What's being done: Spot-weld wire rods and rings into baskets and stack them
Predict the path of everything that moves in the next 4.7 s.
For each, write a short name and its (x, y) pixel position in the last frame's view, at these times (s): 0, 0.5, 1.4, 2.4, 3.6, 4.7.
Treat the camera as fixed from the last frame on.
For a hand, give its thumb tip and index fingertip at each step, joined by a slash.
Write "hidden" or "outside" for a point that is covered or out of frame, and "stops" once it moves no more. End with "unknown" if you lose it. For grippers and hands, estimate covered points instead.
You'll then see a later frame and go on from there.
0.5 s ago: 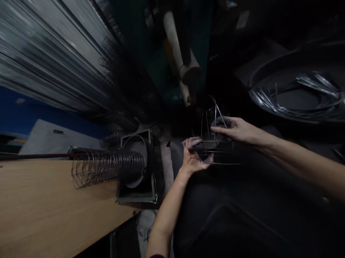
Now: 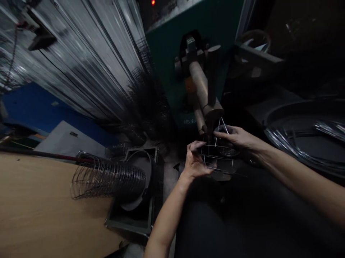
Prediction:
round wire basket: (220, 156) (216, 148) (215, 146) (215, 148) outside outside
left hand: (216, 162)/(202, 145) (212, 150)/(199, 130) (201, 147)/(187, 130) (203, 148)/(189, 131) (223, 165)/(219, 173) (218, 177)/(224, 172)

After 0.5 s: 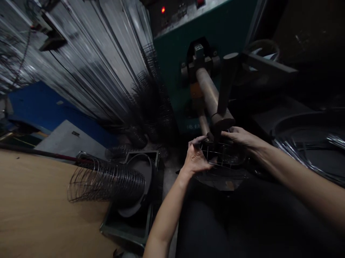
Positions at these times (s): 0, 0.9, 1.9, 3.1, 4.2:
round wire basket: (222, 158) (221, 156) (221, 158) outside outside
left hand: (218, 160)/(205, 138) (206, 156)/(192, 137) (208, 157)/(194, 138) (231, 178)/(226, 187) (222, 188)/(229, 183)

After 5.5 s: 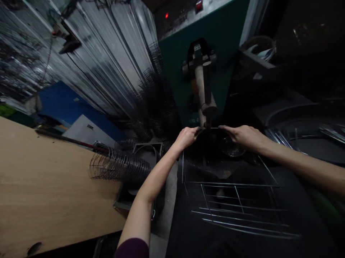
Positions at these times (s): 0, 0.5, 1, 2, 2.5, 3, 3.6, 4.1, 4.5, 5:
round wire basket: (237, 201) (232, 200) (234, 197) (223, 179) (215, 155) (203, 152) (194, 147) (191, 146) stops
left hand: (201, 132)/(201, 133) (197, 133)/(197, 135) (199, 132)/(199, 134) (191, 168)/(196, 172) (187, 146)/(192, 153) (183, 148)/(186, 148) (175, 148)/(180, 153) (174, 145)/(178, 153) (174, 142)/(178, 144) (170, 140)/(176, 142)
right hand: (226, 134)/(219, 127) (221, 131)/(216, 128) (222, 130)/(222, 131) (286, 156)/(270, 152) unknown

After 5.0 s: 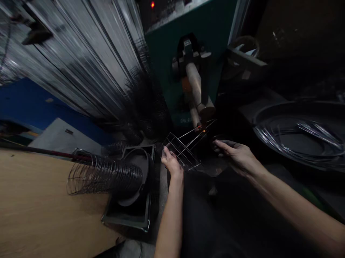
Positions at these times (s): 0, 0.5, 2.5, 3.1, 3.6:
round wire basket: (184, 149) (197, 162) (196, 156) (188, 152) (186, 150)
left hand: (164, 144)/(169, 145) (204, 184)/(202, 182) (175, 151)/(180, 156) (170, 147)/(174, 152) (168, 143)/(173, 149)
right hand: (212, 141)/(214, 144) (204, 148)/(206, 151) unknown

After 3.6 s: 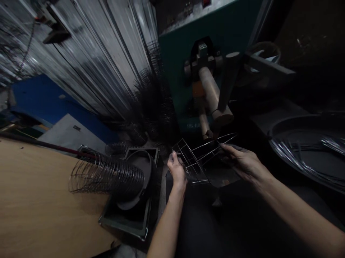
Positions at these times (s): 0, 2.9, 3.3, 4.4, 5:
round wire basket: (194, 159) (56, 179) hidden hidden hidden
round wire basket: hidden hidden (195, 183) (260, 211) (260, 211)
curved wire rod: hidden hidden hidden outside (258, 143)
left hand: (174, 150)/(179, 156) (25, 186)/(42, 184) (145, 177)/(154, 179) (234, 180)/(234, 167) (265, 139)/(281, 143)

